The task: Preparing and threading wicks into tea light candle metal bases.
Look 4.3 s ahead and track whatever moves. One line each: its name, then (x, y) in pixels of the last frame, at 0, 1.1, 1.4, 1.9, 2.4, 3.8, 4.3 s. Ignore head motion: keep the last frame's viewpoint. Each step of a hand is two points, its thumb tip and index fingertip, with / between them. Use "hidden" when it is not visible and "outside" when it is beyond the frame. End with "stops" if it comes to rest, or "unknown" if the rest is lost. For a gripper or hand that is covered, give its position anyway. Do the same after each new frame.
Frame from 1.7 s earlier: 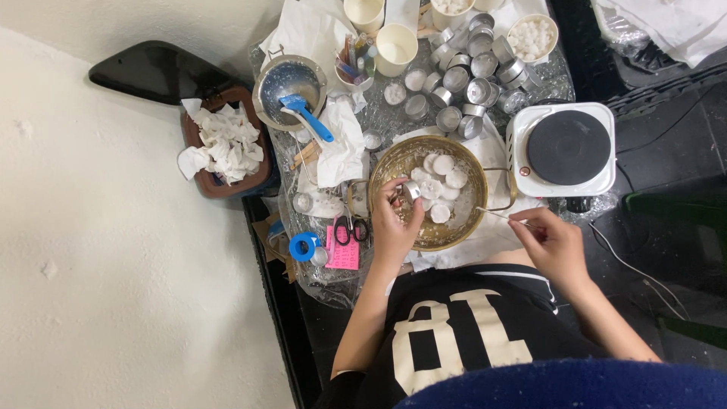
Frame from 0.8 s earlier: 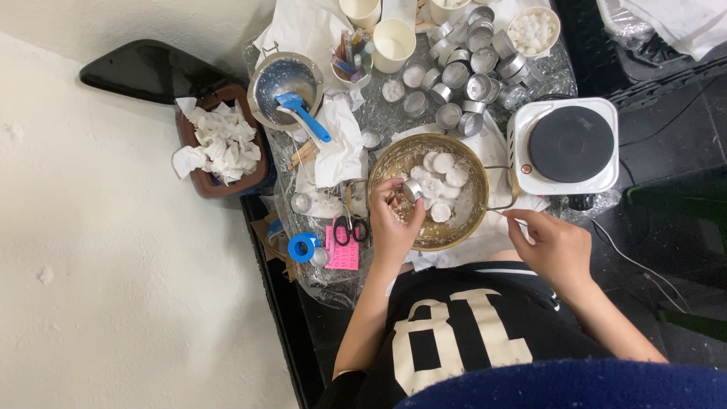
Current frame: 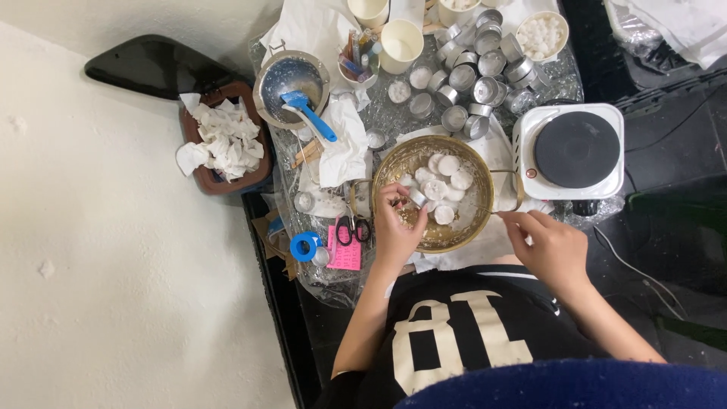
aluminium tea light cup with white wax: (418, 198) (451, 207) (451, 209) (444, 217) (423, 212) (429, 219) (436, 221)
thin metal pick: (503, 215) (497, 188) (502, 195) (498, 200) (449, 211) stops
metal tweezers: (398, 201) (409, 214) (410, 207) (405, 212) (383, 211) (390, 214) (397, 215)
left hand: (426, 206)/(403, 195) (421, 216)/(409, 210) (446, 223)/(425, 221) (444, 228)/(426, 213) (417, 225)/(396, 220) (418, 229)/(403, 225) (422, 229)/(410, 226)
right hand: (512, 219)/(508, 215) (457, 219)/(482, 207) (458, 222)/(488, 213) (461, 209)/(484, 220) (457, 218)/(460, 217) (456, 217)/(451, 207) (461, 215)/(455, 205)

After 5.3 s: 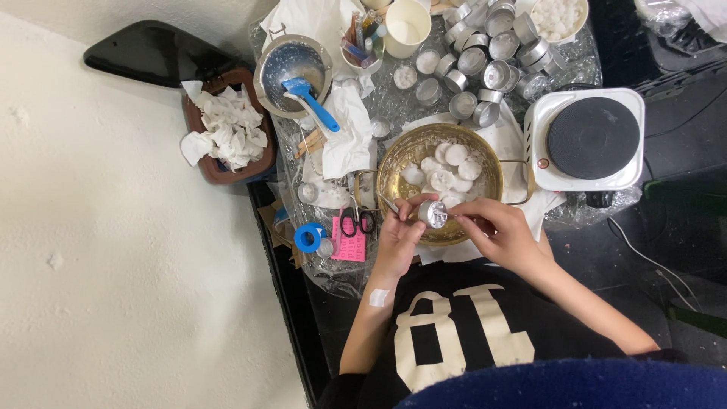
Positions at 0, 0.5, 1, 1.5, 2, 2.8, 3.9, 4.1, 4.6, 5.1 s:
thin metal pick: (452, 215) (455, 213) (454, 215) (455, 217) (454, 218) (466, 207) hidden hidden hidden hidden
left hand: (423, 222)/(407, 218) (426, 227)/(404, 220) (425, 227)/(404, 221) (420, 226)/(403, 218) (422, 229)/(400, 222) (429, 236)/(405, 229) (422, 227)/(406, 223) (428, 229)/(409, 224) (437, 231)/(411, 222) (421, 228)/(397, 215)
right hand: (459, 222)/(453, 211) (466, 218)/(460, 210) (462, 220)/(456, 210) (467, 225)/(462, 217) (469, 224)/(464, 216) (484, 215)/(458, 194) (460, 221)/(456, 214) (460, 223)/(456, 217) (461, 222)/(452, 217) (470, 204)/(452, 178)

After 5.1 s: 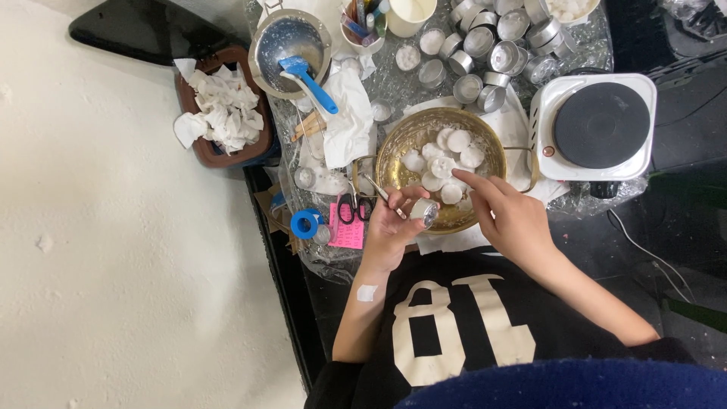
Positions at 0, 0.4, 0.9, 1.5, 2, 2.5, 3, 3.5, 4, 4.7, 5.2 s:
aluminium tea light cup with white wax: (425, 211) (435, 215) (435, 211) (443, 205) (437, 205) (437, 208) (444, 216) (448, 209) (437, 205) (444, 213) (439, 206)
metal tweezers: (383, 193) (395, 194) (390, 199) (379, 198) (396, 205) (391, 219) (407, 232) (401, 210) (398, 217) (396, 216) (395, 207)
left hand: (424, 222)/(399, 208) (430, 229)/(409, 209) (437, 227)/(409, 209) (408, 204)/(399, 209) (444, 220)/(411, 211) (443, 221)/(405, 218) (441, 217)/(411, 218) (449, 227)/(418, 214) (441, 220)/(408, 212) (446, 231)/(410, 219) (438, 220)/(410, 213)
right hand: (475, 198)/(457, 171) (440, 227)/(446, 206) (460, 203)/(462, 196) (443, 221)/(446, 190) (447, 222)/(463, 205) (456, 214)/(466, 208) (450, 234)/(446, 198) (454, 228)/(452, 203) (459, 224)/(458, 217) (456, 227)/(451, 199) (465, 215)/(463, 206)

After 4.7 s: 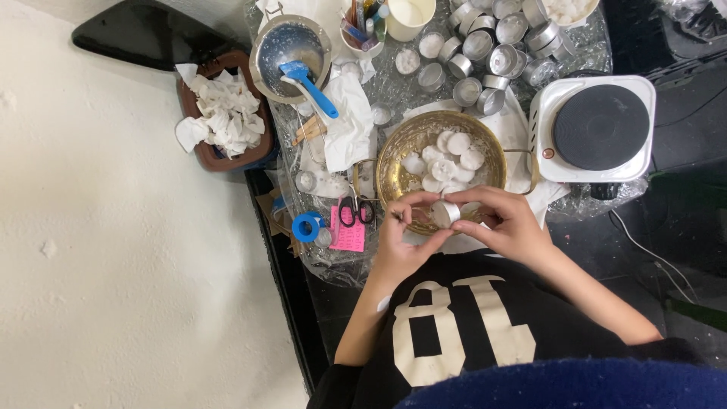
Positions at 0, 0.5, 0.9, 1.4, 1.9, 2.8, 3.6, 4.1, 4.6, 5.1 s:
aluminium tea light cup with white wax: (445, 212) (440, 206) (441, 208) (436, 208) (436, 209) (441, 208) (431, 203) (421, 208) (434, 214) (445, 217)
metal tweezers: (398, 216) (396, 207) (400, 211) (394, 213) (395, 213) (401, 209) (390, 205) (370, 207) (385, 218) (391, 219)
left hand: (448, 231)/(412, 219) (439, 220)/(412, 213) (443, 222)/(414, 215) (441, 218)/(410, 219) (438, 221)/(414, 224) (440, 217)/(418, 221) (428, 211)/(406, 214) (424, 223)/(393, 214) (434, 227)/(403, 222) (440, 231)/(410, 222)
right hand: (458, 227)/(452, 199) (466, 215)/(464, 205) (465, 212)/(463, 202) (462, 212)/(460, 205) (461, 215)/(459, 211) (464, 211)/(463, 207) (472, 209)/(471, 202) (459, 210)/(466, 203) (451, 234)/(444, 193) (455, 238)/(452, 203)

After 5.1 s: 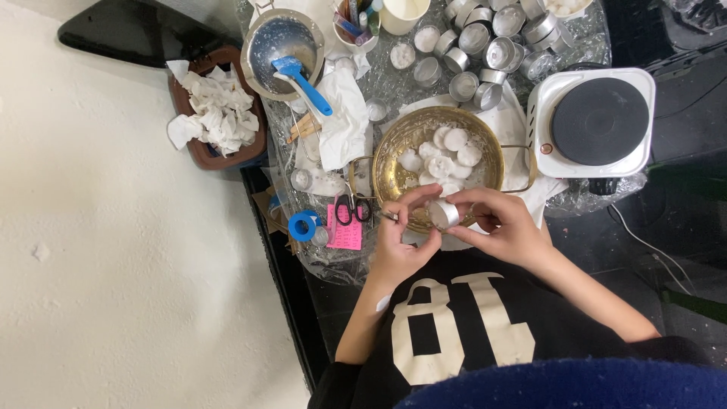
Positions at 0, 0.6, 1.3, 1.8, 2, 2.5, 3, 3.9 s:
thin metal pick: (459, 207) (458, 211) (452, 227) (456, 224) stops
metal tweezers: (389, 216) (384, 209) (390, 210) (390, 211) (391, 212) (393, 214) (396, 221) (404, 232)
left hand: (438, 228)/(408, 219) (440, 226)/(407, 215) (437, 222)/(406, 215) (442, 221)/(406, 217) (443, 220)/(407, 218) (447, 223)/(410, 220) (450, 230)/(412, 227) (449, 232)/(416, 231)
right hand: (453, 234)/(450, 199) (469, 217)/(471, 208) (461, 228)/(460, 220) (463, 222)/(463, 216) (463, 222)/(463, 214) (464, 221)/(464, 212) (466, 223)/(465, 215) (464, 226)/(464, 220)

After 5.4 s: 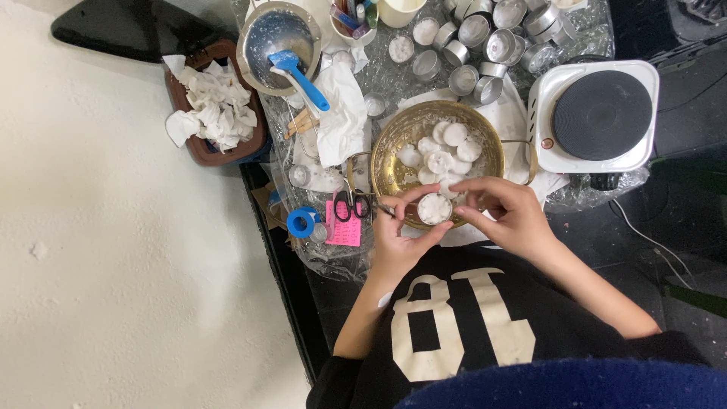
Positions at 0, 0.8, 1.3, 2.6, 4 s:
aluminium tea light cup with white wax: (434, 209) (435, 209) (441, 211) (460, 215) (445, 220)
metal tweezers: (384, 209) (383, 207) (391, 211) (421, 214) (408, 219)
left hand: (447, 221)/(404, 213) (446, 226)/(407, 213) (452, 228)/(411, 217) (469, 237)/(433, 230) (445, 235)/(420, 227)
right hand: (457, 213)/(455, 190) (476, 202)/(478, 190) (473, 204)/(465, 196) (482, 198)/(473, 192) (478, 210)/(464, 205)

